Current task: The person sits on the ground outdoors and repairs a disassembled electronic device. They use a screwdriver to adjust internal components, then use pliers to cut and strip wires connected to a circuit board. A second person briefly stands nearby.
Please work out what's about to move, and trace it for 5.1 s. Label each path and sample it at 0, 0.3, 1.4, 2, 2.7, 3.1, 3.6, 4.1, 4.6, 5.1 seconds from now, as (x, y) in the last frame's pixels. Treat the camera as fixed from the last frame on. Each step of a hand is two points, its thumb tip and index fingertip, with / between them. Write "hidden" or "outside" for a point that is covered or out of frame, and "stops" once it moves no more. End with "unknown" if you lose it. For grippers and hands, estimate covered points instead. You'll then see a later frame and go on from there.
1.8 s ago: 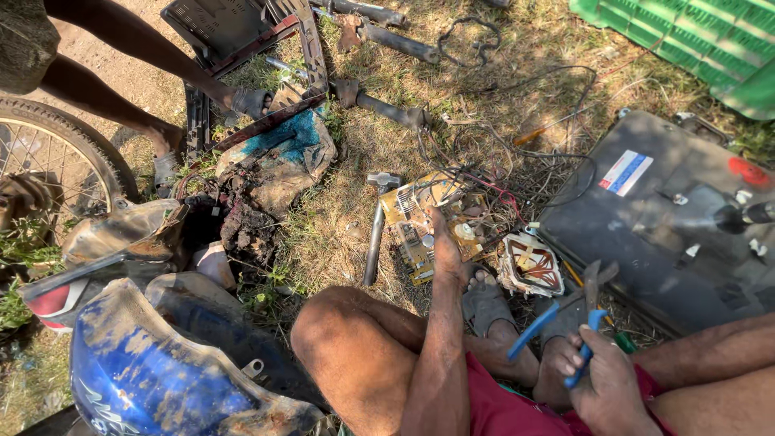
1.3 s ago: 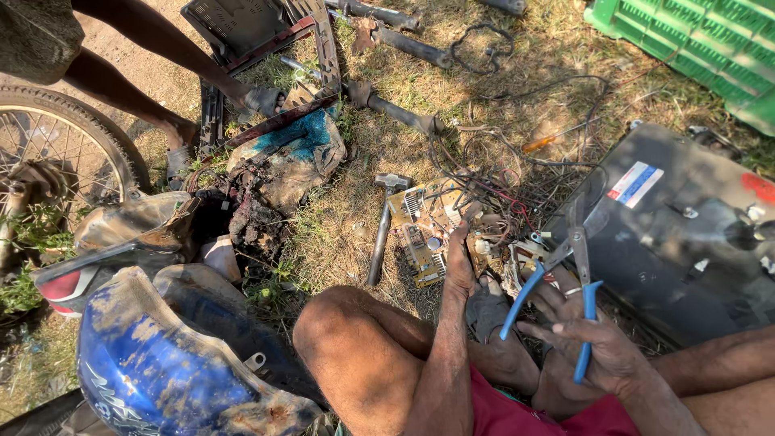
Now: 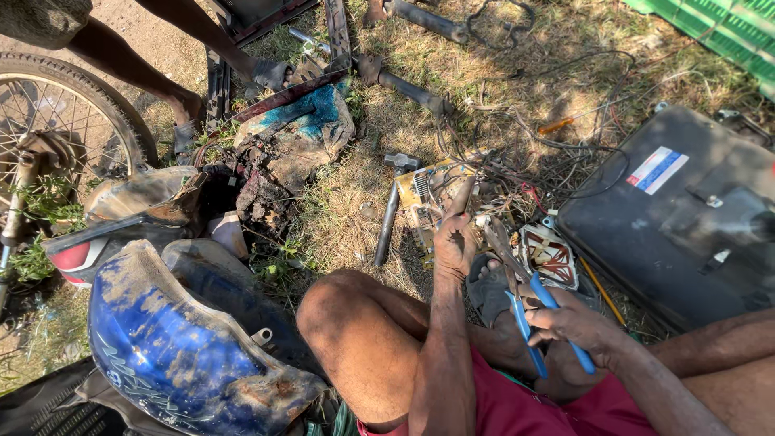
blue-handled snips: (526, 298) (521, 286) (520, 293) (511, 282) (511, 277) (513, 281) (516, 281) (512, 286) (522, 283) (527, 273)
left hand: (464, 219)/(471, 182) (475, 228)/(482, 184) (437, 200)/(458, 188) (434, 203)/(451, 209) (432, 206)/(456, 201) (439, 205)/(461, 191) (452, 198)/(475, 213) (443, 195)/(463, 203) (482, 206)/(495, 202) (465, 210)/(486, 198)
right hand: (528, 315)/(516, 294) (519, 300)/(515, 291) (518, 322)/(509, 304) (516, 310)/(524, 301) (503, 294)/(519, 272) (500, 298)/(497, 289) (506, 298)/(506, 289) (509, 313)/(495, 301) (517, 306)/(518, 301) (510, 286)/(512, 287)

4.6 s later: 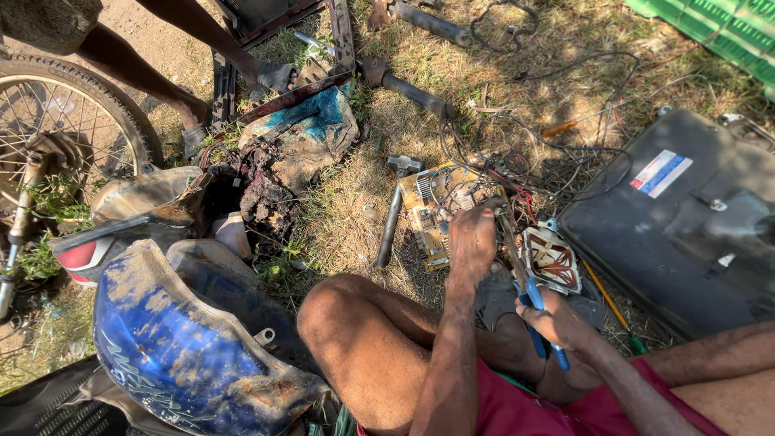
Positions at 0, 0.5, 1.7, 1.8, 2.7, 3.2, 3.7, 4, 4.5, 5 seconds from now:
large yellow circuit board: (448, 213) (451, 215) (453, 213) (453, 213) (452, 209) (453, 209) (452, 199) (393, 186) (346, 157) (450, 172)
small orange circuit board: hidden hidden (538, 250) (540, 257) (519, 248) (523, 248) (527, 237) (526, 238) (519, 235) (537, 177)
left hand: (487, 209)/(499, 205) (469, 213)/(490, 201) (500, 206)/(518, 218) (485, 205)/(485, 214) (422, 209)/(410, 208) (415, 197)/(403, 200) (428, 172)/(419, 166) (411, 192)/(411, 177) (304, 167)/(303, 164) (365, 186)/(365, 177)
right hand: (520, 309)/(521, 304) (513, 289)/(515, 290) (560, 252)/(550, 251) (565, 252)/(559, 253) (537, 248)/(533, 247) (542, 247)/(537, 247) (547, 238)/(544, 236) (547, 239)/(543, 236) (536, 239)/(532, 235) (574, 174)/(584, 149)

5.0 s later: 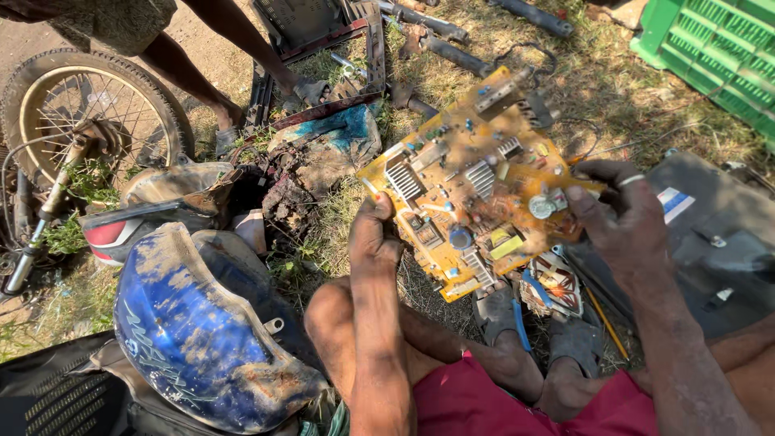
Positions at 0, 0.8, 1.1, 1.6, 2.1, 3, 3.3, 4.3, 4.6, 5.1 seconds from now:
large yellow circuit board: (466, 188) (597, 248) (660, 233) outside hidden hidden hidden hidden hidden hidden
small orange circuit board: (545, 200) (638, 251) (706, 243) hidden hidden hidden hidden hidden hidden hidden
large tangled wire bundle: (569, 139) (569, 139) (569, 139) (569, 139) (569, 139) (507, 89) (553, 89) (567, 110) (462, 107) (405, 47)
left hand: (387, 195)/(388, 187) (510, 186)/(520, 183) (576, 159)/(573, 153) (662, 200)/(660, 191) (502, 224)/(469, 215) (512, 188)/(480, 178) (538, 194)/(498, 165) (585, 163)/(550, 114) (480, 143)/(460, 121) (457, 194)/(433, 155)
right hand: (578, 198)/(589, 178) (688, 252)/(650, 248) (758, 261)/(721, 251) outside (572, 237)/(578, 228) (496, 236)/(515, 209) (519, 209)/(539, 198) (589, 128)/(560, 106) (615, 180)/(610, 170) (485, 263)/(500, 238)

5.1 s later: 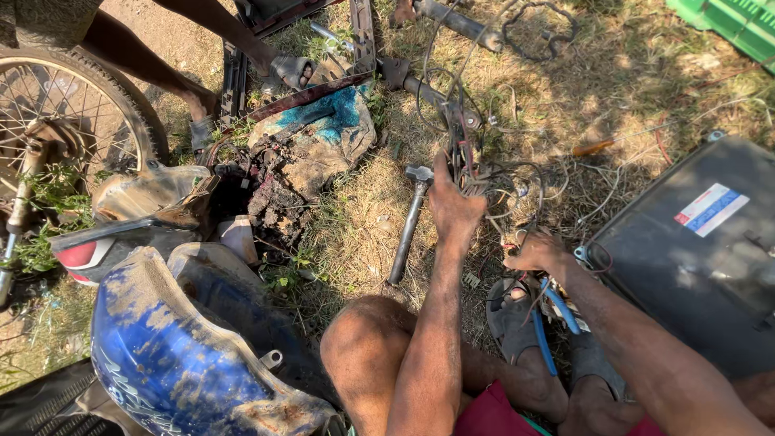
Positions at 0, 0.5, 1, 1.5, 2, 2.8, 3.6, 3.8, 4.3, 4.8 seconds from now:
blue-handled snips: (547, 309) (547, 309) (547, 309) (547, 309) (547, 309) (547, 309) (564, 294) (585, 293) (595, 300) (565, 279)
large tangled wire bundle: (464, 151) (452, 160) (464, 143) (472, 155) (547, 179) (544, 159) (530, 141) (509, 135) (482, 142) (446, 160)
white deflection yoke with copper coils: (561, 303) (561, 303) (552, 259) (607, 186) (576, 246) (605, 226) stops
left hand: (471, 199)/(441, 153) (472, 177)/(433, 148) (497, 166)/(449, 132) (496, 170)/(445, 133) (579, 222)/(561, 172) (560, 177)/(547, 145) (549, 152)/(529, 128) (529, 140)/(518, 125) (506, 137)/(490, 129) (465, 148)/(458, 143)
right hand: (500, 268)/(516, 237) (512, 243)/(533, 250) (584, 186)/(579, 203) (614, 102)/(608, 129) (547, 157)/(532, 166) (660, 238)/(659, 224) (549, 296)/(547, 287) (572, 319)/(563, 296) (591, 333)/(582, 280) (570, 313)/(546, 267)

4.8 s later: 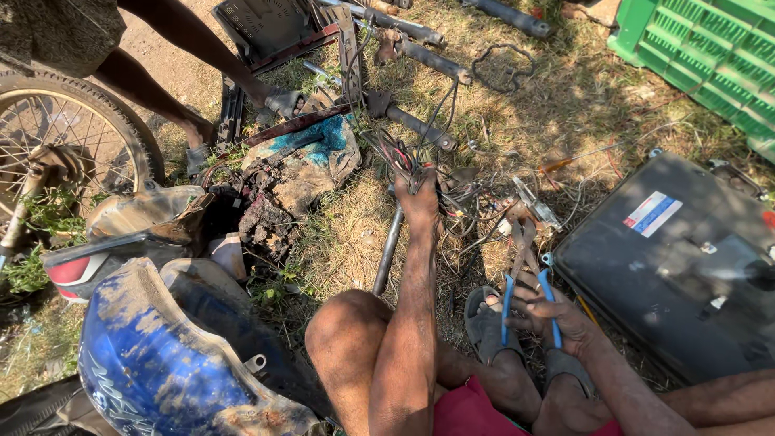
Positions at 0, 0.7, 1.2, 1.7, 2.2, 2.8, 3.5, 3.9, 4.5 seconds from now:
blue-handled snips: (527, 279) (526, 272) (530, 280) (530, 290) (522, 273) (513, 254) (529, 306) (538, 308) (538, 308)
large tangled wire bundle: (414, 172) (410, 179) (416, 191) (409, 195) (404, 199) (390, 192) (354, 152) (380, 152) (484, 187)
left hand: (433, 164)/(427, 160) (431, 177)/(424, 175) (427, 184)/(424, 185) (419, 190)/(414, 189) (418, 198)/(412, 195) (403, 196)/(398, 193) (344, 149)/(351, 156) (363, 143)/(373, 152) (470, 191)/(468, 174)
right hand: (533, 310)/(513, 272) (519, 283)/(515, 269) (517, 290)/(515, 281) (530, 316)/(513, 293) (520, 290)/(510, 278) (499, 264)/(494, 263) (513, 302)/(521, 296) (499, 182)/(517, 125) (566, 178)/(547, 181)

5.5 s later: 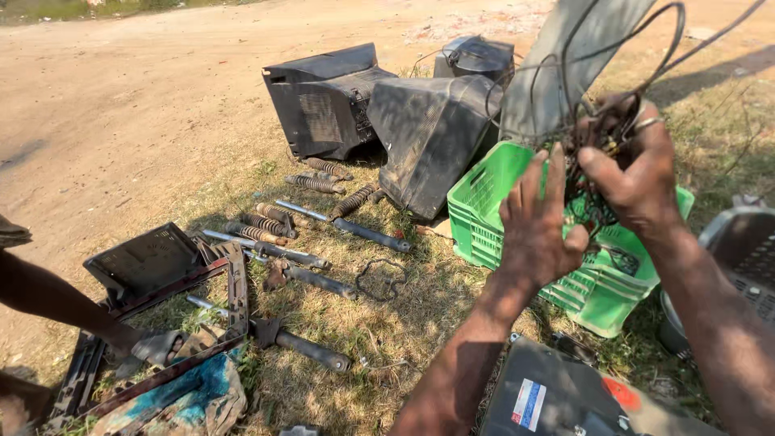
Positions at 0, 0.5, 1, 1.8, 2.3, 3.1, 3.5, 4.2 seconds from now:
large tangled wire bundle: (593, 157) (546, 235) stops
small bunch of thin wires: hidden (480, 339) (465, 363) (430, 367) (376, 364) (392, 412) (402, 433) (558, 267)
left hand: (578, 231)/(555, 155) (461, 327)/(465, 316) (384, 394)/(389, 351) (427, 374)/(432, 369) (392, 345)/(411, 349) (386, 375)/(391, 361) (400, 400)/(400, 378) (539, 335)/(540, 307)
right hand: (591, 157)/(607, 114) (494, 329)/(503, 334) (474, 376)/(479, 367) (439, 387)/(436, 388) (402, 350)/(401, 351) outside/(472, 382) outside/(436, 410) (570, 248)/(563, 242)

